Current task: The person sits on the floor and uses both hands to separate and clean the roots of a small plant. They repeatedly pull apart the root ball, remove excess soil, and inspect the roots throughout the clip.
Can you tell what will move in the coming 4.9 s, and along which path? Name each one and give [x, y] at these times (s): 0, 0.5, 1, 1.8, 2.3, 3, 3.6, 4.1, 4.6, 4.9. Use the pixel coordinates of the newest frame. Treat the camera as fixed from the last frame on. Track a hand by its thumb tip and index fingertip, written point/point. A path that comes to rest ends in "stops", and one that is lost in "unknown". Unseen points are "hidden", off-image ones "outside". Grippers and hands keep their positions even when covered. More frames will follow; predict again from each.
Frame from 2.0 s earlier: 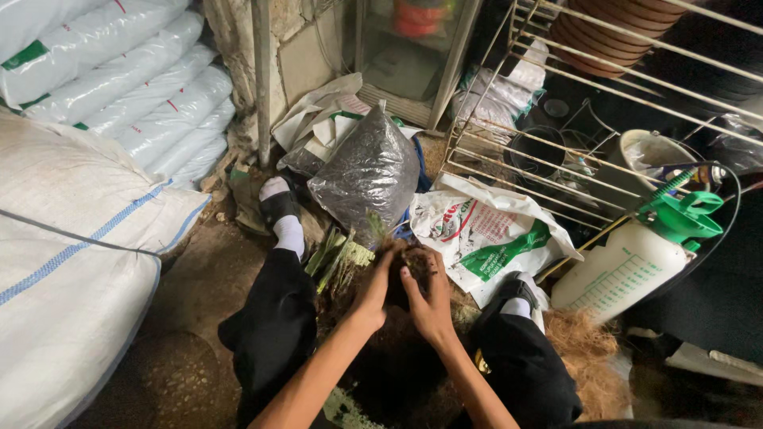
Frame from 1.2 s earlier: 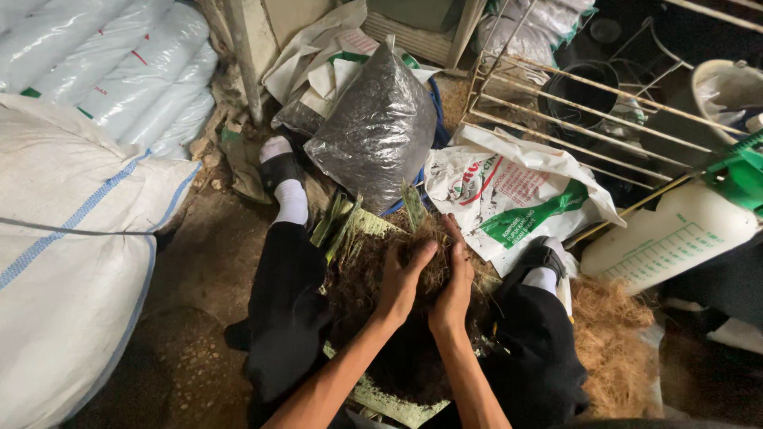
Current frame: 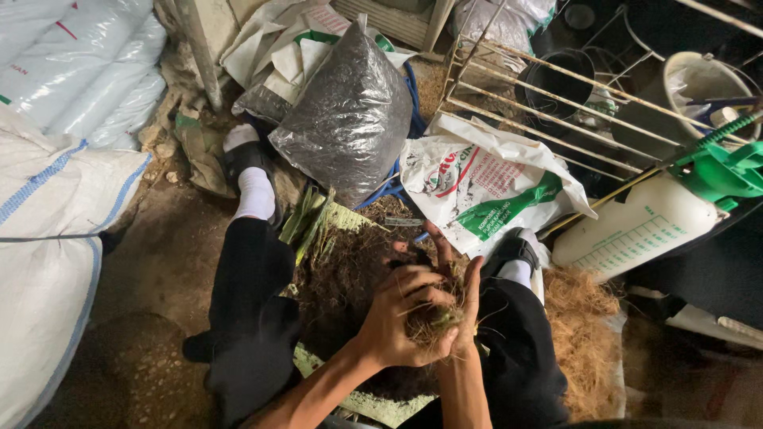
small plant with soil and fiber root ball: [432, 313] [431, 310] [429, 311] [441, 320] [440, 321] [393, 251] [358, 270] [357, 282] [372, 273] [392, 285]
left hand: [454, 330]/[444, 304] [453, 324]/[440, 300] [450, 329]/[436, 295] [455, 340]/[450, 285] [457, 321]/[444, 299] [413, 256]/[398, 233] [344, 252]/[326, 242] [340, 259]/[348, 252] [369, 265]/[364, 248] [362, 251]/[383, 251]
right hand: [489, 258]/[426, 224] [489, 266]/[430, 230] [480, 273]/[429, 237] [507, 293]/[453, 231] [497, 276]/[435, 232] [422, 264]/[423, 240] [391, 303]/[401, 277] [379, 298]/[360, 285] [401, 315]/[406, 300] [416, 290]/[422, 275]

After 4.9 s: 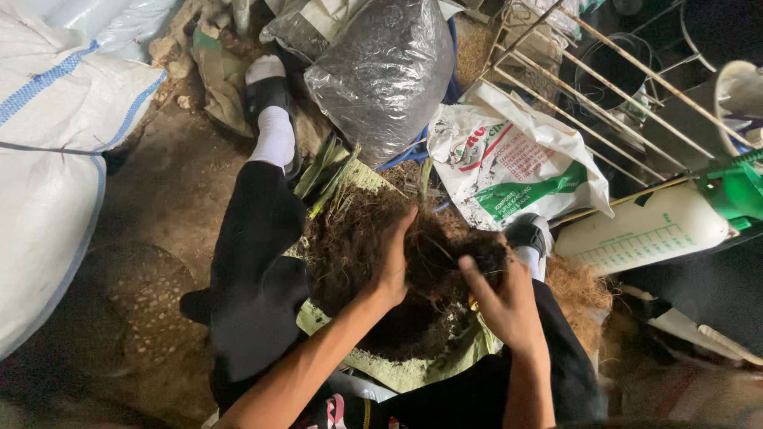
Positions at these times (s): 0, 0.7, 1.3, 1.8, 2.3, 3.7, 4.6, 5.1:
small plant with soil and fiber root ball: [433, 254] [438, 250] [459, 239] [473, 248] [472, 253] [442, 232] [387, 228] [390, 233]
left hand: [411, 214]/[425, 216] [423, 220]/[432, 221] [469, 251]/[467, 241] [505, 264]/[486, 227] [507, 275]/[491, 241] [463, 249]/[432, 211] [368, 205]/[356, 196] [413, 222]/[398, 205]
right hand: [465, 265]/[471, 250] [456, 253]/[463, 236] [503, 250]/[496, 224] [502, 242]/[448, 226] [521, 256]/[493, 208] [492, 241]/[462, 206] [381, 293]/[374, 274] [422, 256]/[431, 229]

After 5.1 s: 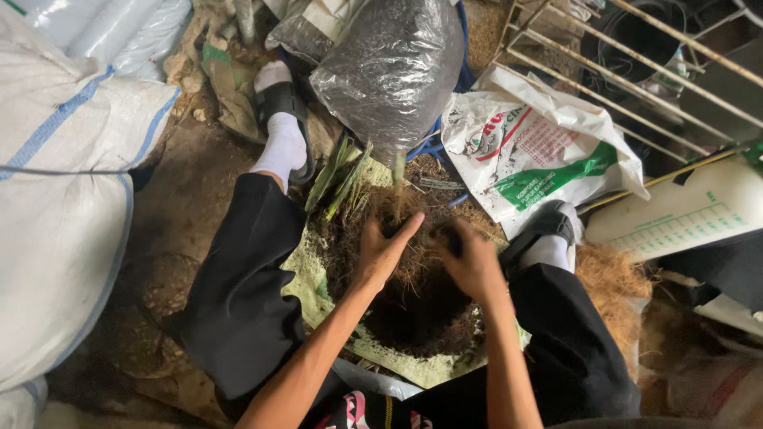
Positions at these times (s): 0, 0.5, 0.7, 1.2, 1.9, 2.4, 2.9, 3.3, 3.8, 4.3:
small plant with soil and fiber root ball: [402, 232] [430, 249] [435, 248] [441, 241] [416, 231] [405, 245] [401, 235] [411, 244] [436, 245] [419, 237]
left hand: [423, 221]/[409, 204] [439, 234]/[435, 226] [447, 244]/[439, 224] [447, 260]/[441, 223] [431, 245]/[419, 230] [400, 219]/[395, 218] [420, 229]/[411, 225] [403, 216]/[402, 203] [413, 220]/[416, 228] [442, 237]/[432, 220]
right hand: [436, 254]/[443, 226] [451, 262]/[452, 235] [457, 269]/[463, 232] [432, 250]/[447, 224] [514, 232]/[516, 230] [420, 284]/[422, 242] [406, 313]/[387, 288] [433, 269]/[441, 245] [463, 247]/[464, 220] [458, 256]/[468, 226]

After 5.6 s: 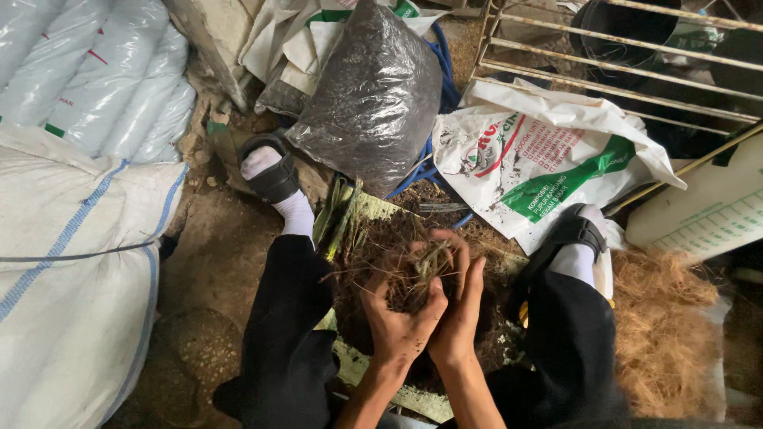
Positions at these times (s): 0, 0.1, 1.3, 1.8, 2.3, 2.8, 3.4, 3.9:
small plant with soil and fiber root ball: [418, 276] [422, 280] [390, 281] [414, 285] [402, 253] [368, 267] [371, 274] [401, 288]
left hand: [434, 279]/[422, 254] [447, 289]/[435, 263] [422, 275]/[416, 272] [445, 280]/[429, 277] [421, 259]/[382, 234] [349, 255]/[331, 257] [364, 275]/[346, 257] [363, 270]/[381, 254]
right hand: [485, 260]/[434, 239] [489, 257]/[430, 241] [478, 260]/[415, 232] [474, 262]/[428, 218] [431, 252]/[437, 227] [437, 277]/[448, 249] [408, 340]/[414, 313] [431, 334]/[434, 313]

